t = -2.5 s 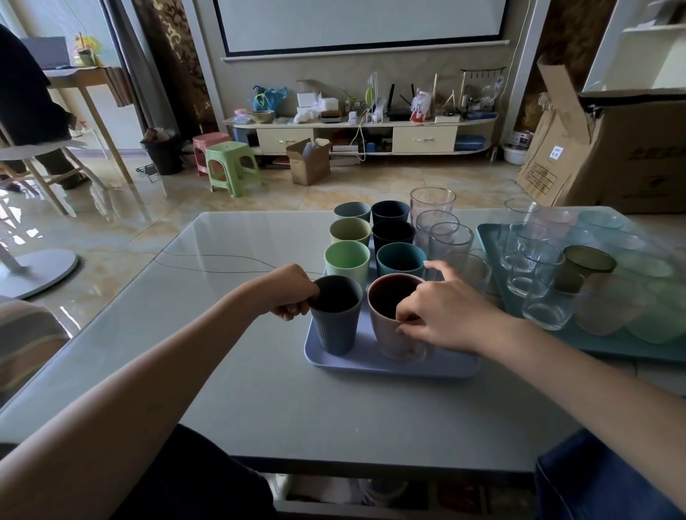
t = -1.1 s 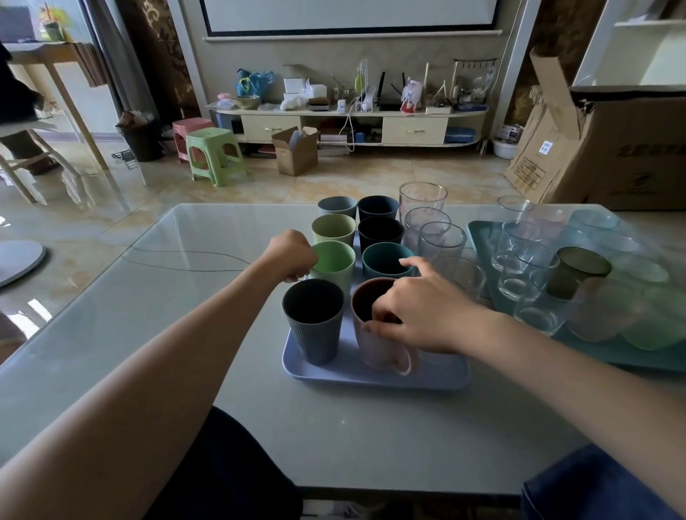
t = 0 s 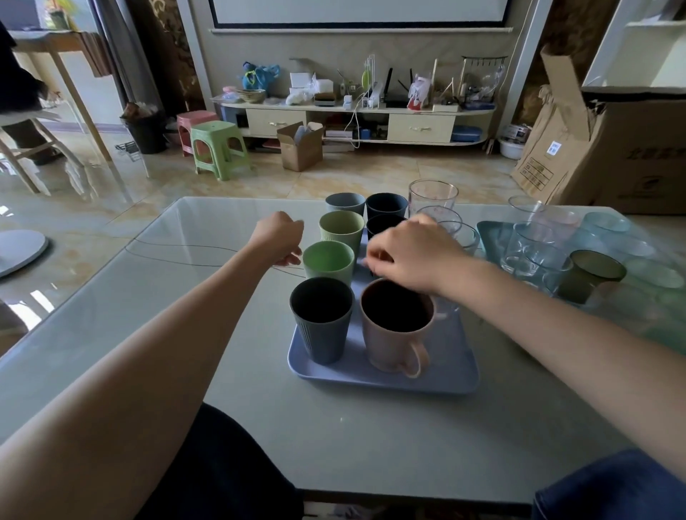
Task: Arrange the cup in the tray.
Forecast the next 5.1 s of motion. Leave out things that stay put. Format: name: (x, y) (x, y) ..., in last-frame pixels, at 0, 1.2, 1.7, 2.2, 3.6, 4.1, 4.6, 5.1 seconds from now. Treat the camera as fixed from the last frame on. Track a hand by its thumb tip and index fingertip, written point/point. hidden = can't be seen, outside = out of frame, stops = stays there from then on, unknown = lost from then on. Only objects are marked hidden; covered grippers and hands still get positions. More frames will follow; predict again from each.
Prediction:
left hand: (294, 224)/(298, 232) (295, 231)/(318, 230) (312, 201)/(326, 195) (322, 187)/(329, 204) (318, 185)/(325, 184) (363, 263)/(386, 260) (388, 267)/(395, 265) (384, 268)/(388, 276)
right hand: (361, 253)/(370, 261) (355, 221)/(338, 228) (360, 205)/(354, 207) (353, 201)/(350, 209) (370, 193)/(357, 202) (394, 301)/(386, 300) (402, 321)/(401, 315) (398, 326)/(397, 319)

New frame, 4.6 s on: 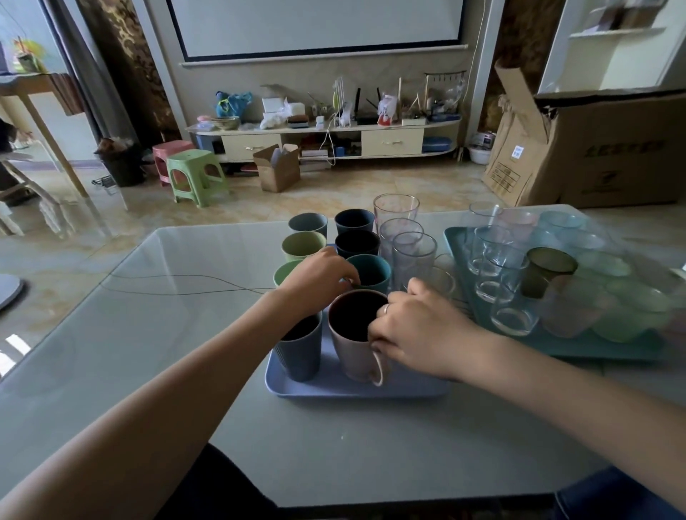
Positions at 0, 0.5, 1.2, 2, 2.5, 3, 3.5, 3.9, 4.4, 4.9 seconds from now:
dark blue cup: (354, 220) (354, 220) (354, 220) (347, 220) (336, 218) (336, 219) (335, 219) (346, 220) stops
left hand: (354, 280)/(362, 278) (350, 282)/(355, 289) (307, 247)/(333, 243) (336, 251)/(343, 246) (337, 250)/(348, 246) (340, 251)/(350, 247) (337, 251)/(346, 246) (324, 246)/(343, 242) (355, 267)/(371, 262) (378, 331)/(379, 333)
right hand: (366, 331)/(367, 325) (362, 336)/(364, 330) (364, 253)/(359, 255) (350, 211)/(349, 214) (341, 222)/(340, 225) (341, 224)/(338, 224) (336, 224)/(336, 225) (354, 205)/(349, 212) (424, 264)/(415, 254) (405, 309)/(425, 261)

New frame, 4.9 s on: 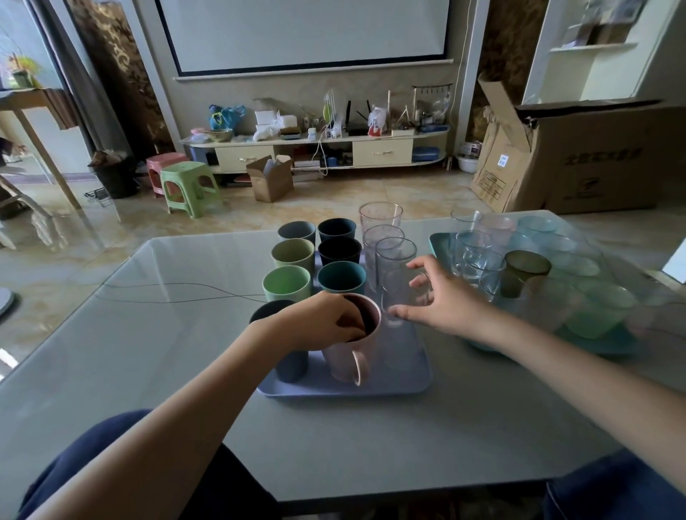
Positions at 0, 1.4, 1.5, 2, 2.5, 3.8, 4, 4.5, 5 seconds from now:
left hand: (361, 330)/(362, 333) (338, 280)/(347, 283) (340, 280)/(348, 283) (363, 287)/(362, 290) (363, 298)/(368, 281) (356, 253)/(357, 259) (355, 254)/(360, 255) (351, 256)/(358, 252) (346, 263)/(358, 251)
right hand: (385, 309)/(405, 264) (397, 272)/(401, 269) (398, 275)/(402, 272) (398, 279)/(399, 274) (399, 279)/(401, 274) (401, 248)/(402, 254) (400, 249)/(401, 252) (390, 253)/(395, 252) (393, 255)/(395, 253)

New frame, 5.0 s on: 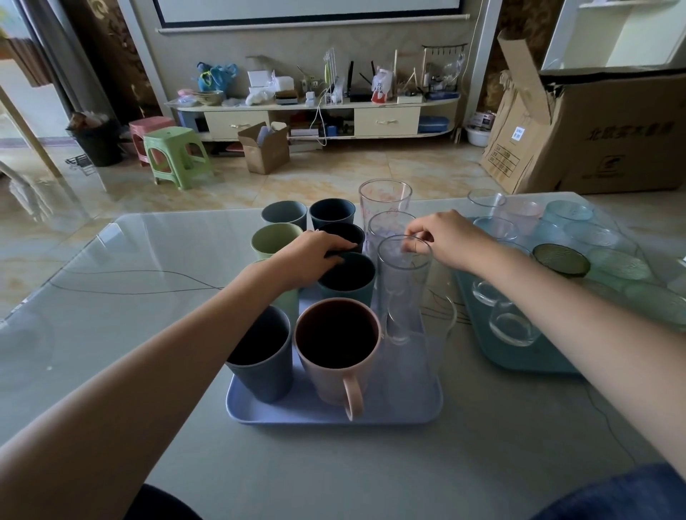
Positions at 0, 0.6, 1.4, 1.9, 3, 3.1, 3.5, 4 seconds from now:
left hand: (341, 257)/(355, 241) (354, 207)/(345, 228) (323, 223)/(323, 220) (323, 224)/(324, 222) (315, 259)/(298, 278) (320, 273)/(300, 297) (317, 261)/(300, 281) (318, 267)/(296, 273)
right hand: (399, 248)/(401, 245) (397, 204)/(399, 208) (431, 206)/(409, 188) (445, 227)/(424, 209) (461, 316)/(462, 330) (454, 327)/(458, 339) (447, 341)/(444, 351) (441, 335)/(442, 348)

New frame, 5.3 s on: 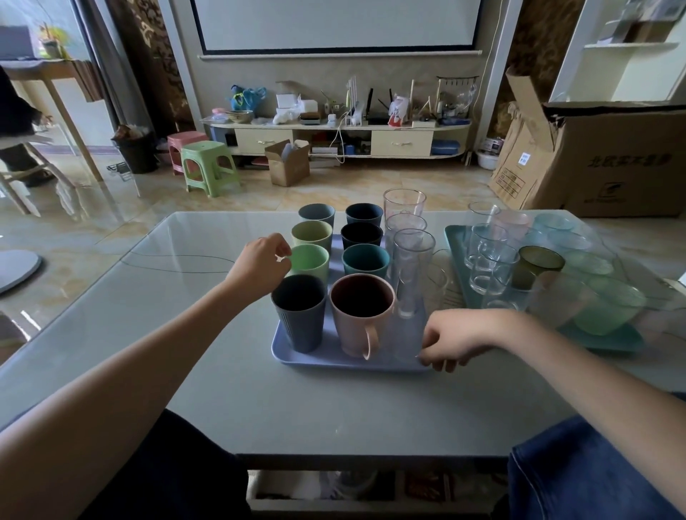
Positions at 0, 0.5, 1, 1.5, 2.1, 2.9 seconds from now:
lavender tray: (358, 322) (358, 322) (358, 322) (358, 322) (358, 322) (377, 301)
left hand: (283, 258)/(287, 253) (292, 280)/(296, 267) (285, 283)/(294, 266) (285, 256)/(280, 244) (269, 315)/(259, 328) (298, 310)/(300, 314)
right hand: (416, 356)/(428, 367) (356, 340)/(380, 355) (369, 338)/(382, 359) (378, 339)/(388, 353) (439, 346)/(452, 367) (462, 338)/(461, 341)

